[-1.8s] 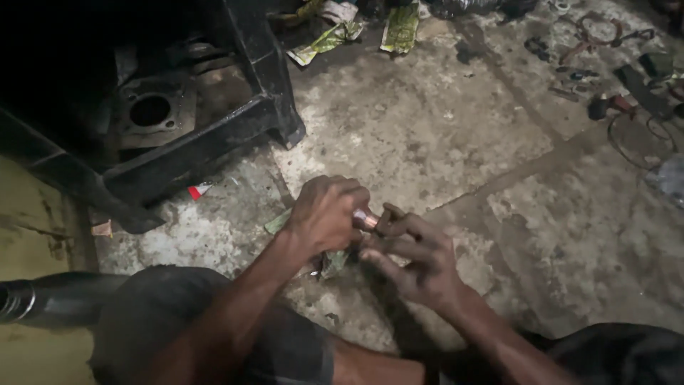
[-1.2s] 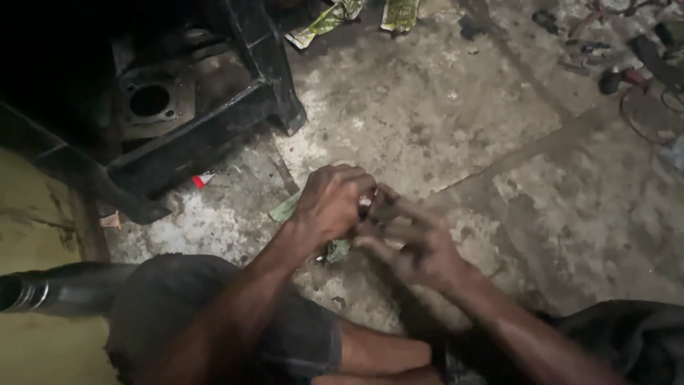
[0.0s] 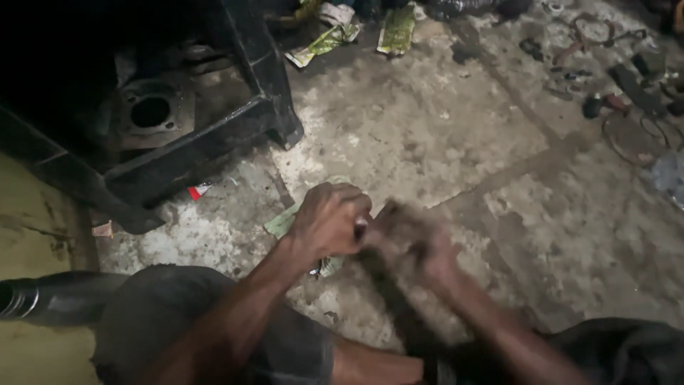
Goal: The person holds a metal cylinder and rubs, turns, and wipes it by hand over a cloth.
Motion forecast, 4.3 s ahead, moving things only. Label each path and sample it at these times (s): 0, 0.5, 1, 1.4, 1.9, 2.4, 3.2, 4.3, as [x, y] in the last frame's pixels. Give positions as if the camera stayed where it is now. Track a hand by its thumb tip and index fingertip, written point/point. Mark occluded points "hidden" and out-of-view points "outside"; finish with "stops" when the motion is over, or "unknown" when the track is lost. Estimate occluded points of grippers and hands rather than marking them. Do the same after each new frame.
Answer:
left hand: [363, 225]/[361, 216] [368, 233]/[359, 217] [365, 231]/[360, 218] [359, 234]/[362, 215] [353, 237]/[359, 219] [360, 237]/[360, 214] [351, 238]/[361, 222] [363, 227]/[359, 216]
right hand: [374, 231]/[372, 219] [368, 247]/[367, 231] [373, 246]/[372, 235] [369, 241]/[373, 232] [371, 247]/[368, 234] [366, 250]/[366, 242] [373, 251]/[371, 242] [376, 237]/[374, 226]

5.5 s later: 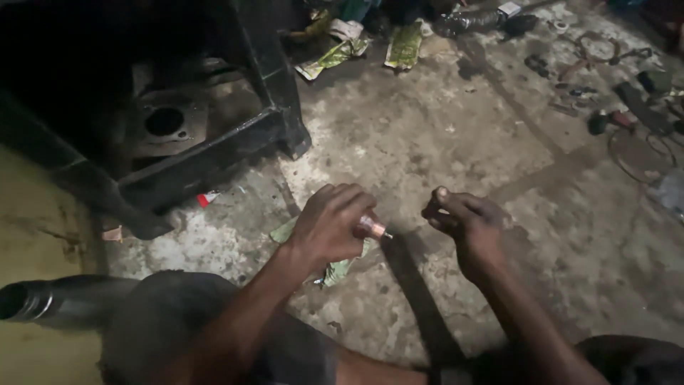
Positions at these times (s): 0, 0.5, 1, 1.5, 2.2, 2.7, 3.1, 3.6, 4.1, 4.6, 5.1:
left hand: [360, 231]/[371, 209] [357, 227]/[370, 212] [366, 241]/[369, 225] [361, 229]/[368, 213] [362, 237]/[369, 216] [367, 221]/[372, 204] [369, 231]/[371, 206] [370, 232]/[369, 209] [367, 227]/[368, 215] [359, 221]/[371, 217] [377, 230]/[370, 213]
right hand: [444, 193]/[435, 203] [431, 198]/[420, 211] [428, 197]/[414, 208] [378, 256]/[378, 244] [386, 239]/[384, 241] [388, 245]/[383, 236] [384, 242]/[382, 241] [379, 239]/[377, 228] [375, 251]/[374, 241] [384, 241]/[382, 226] [379, 244]/[379, 233]

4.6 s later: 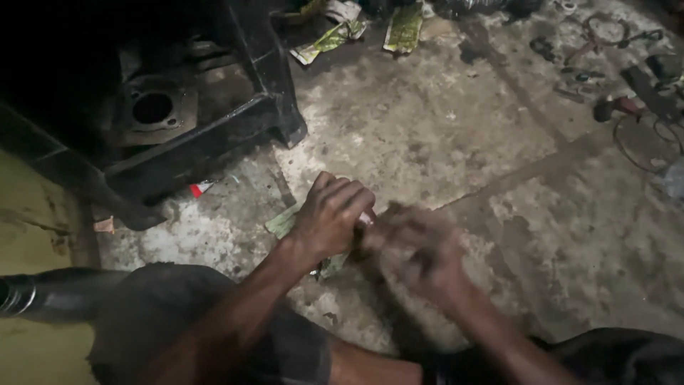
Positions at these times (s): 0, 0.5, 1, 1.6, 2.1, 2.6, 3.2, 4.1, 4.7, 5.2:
metal cylinder with copper tip: [364, 218] [364, 218] [362, 215] [363, 214] [365, 214] [370, 218] [369, 214] [357, 233] stops
left hand: [356, 213]/[368, 209] [374, 222]/[366, 205] [362, 219]/[366, 205] [364, 217]/[368, 202] [365, 220]/[365, 206] [362, 222]/[373, 205] [372, 225]/[366, 202] [354, 245]/[359, 221] [350, 257]/[358, 216] [355, 250]/[359, 217]
right hand: [380, 234]/[378, 219] [375, 238]/[375, 226] [373, 240]/[372, 225] [377, 232]/[373, 220] [378, 232]/[377, 223] [405, 217]/[403, 212] [446, 179]/[428, 189] [418, 195]/[410, 209] [364, 255]/[364, 242] [382, 226]/[383, 219]

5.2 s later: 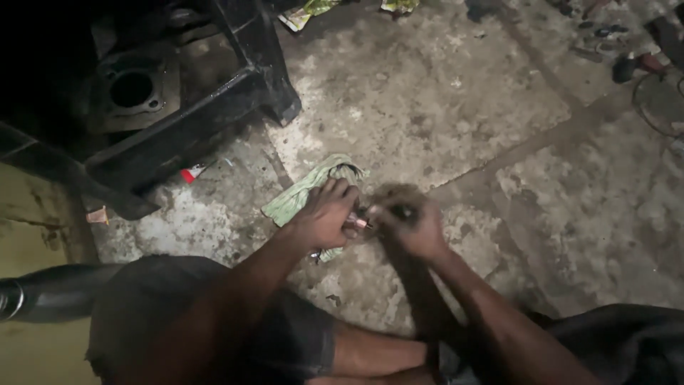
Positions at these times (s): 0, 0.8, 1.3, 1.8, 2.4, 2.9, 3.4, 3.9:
metal cylinder with copper tip: [354, 220] [362, 210] [365, 209] [362, 213] stops
left hand: [351, 235]/[355, 202] [369, 236]/[357, 181] [363, 227]/[355, 192] [365, 226]/[355, 196] [355, 228]/[353, 194] [359, 226]/[353, 193] [365, 226]/[356, 194] [355, 228]/[354, 195]
right hand: [378, 211]/[380, 203] [391, 204]/[385, 198] [377, 208]/[377, 208] [371, 197]/[381, 201] [376, 200]/[382, 202] [383, 208]/[379, 201] [384, 212]/[380, 201] [389, 225]/[381, 213]

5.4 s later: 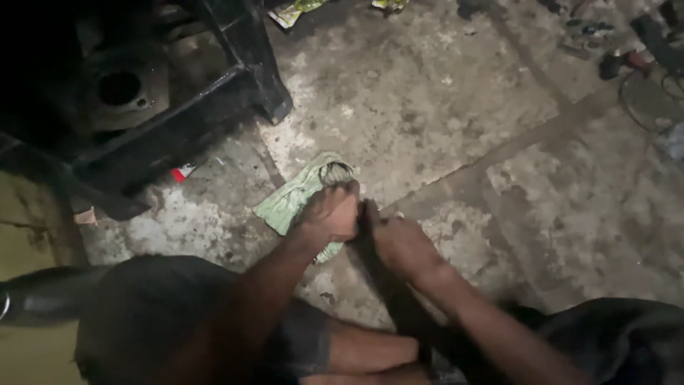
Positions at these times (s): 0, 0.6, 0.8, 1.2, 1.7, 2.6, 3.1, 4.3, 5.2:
right hand: [383, 238]/[380, 213] [377, 228]/[371, 197] [378, 234]/[375, 202] [378, 230]/[375, 202] [384, 242]/[376, 201] [374, 236]/[372, 209] [378, 237]/[373, 200] [375, 238]/[372, 210] [374, 230]/[372, 203]

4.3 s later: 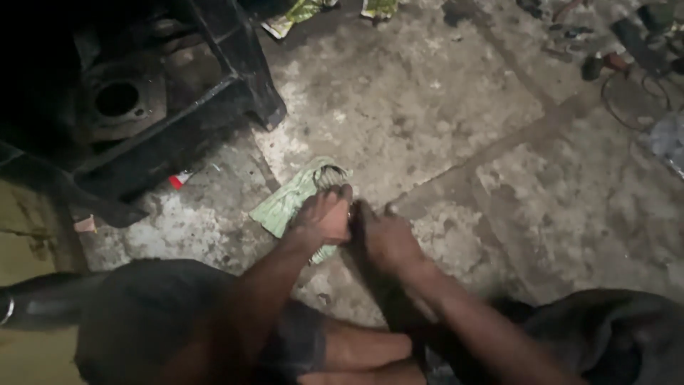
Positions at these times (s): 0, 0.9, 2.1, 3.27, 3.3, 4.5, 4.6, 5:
metal cylinder with copper tip: [348, 213] [350, 213] [353, 212] [360, 191] [359, 191] [360, 210] [359, 206] [357, 212]
left hand: [345, 232]/[343, 194] [345, 219]/[344, 192] [353, 219]/[346, 190] [358, 205]/[349, 180] [358, 205]/[349, 182] [346, 224]/[344, 199] stops
right hand: [369, 239]/[366, 211] [369, 231]/[367, 204] [376, 242]/[370, 210] [426, 205]/[402, 193] [426, 205]/[402, 194] [385, 243]/[377, 200] [381, 237]/[375, 201] [370, 230]/[370, 198]

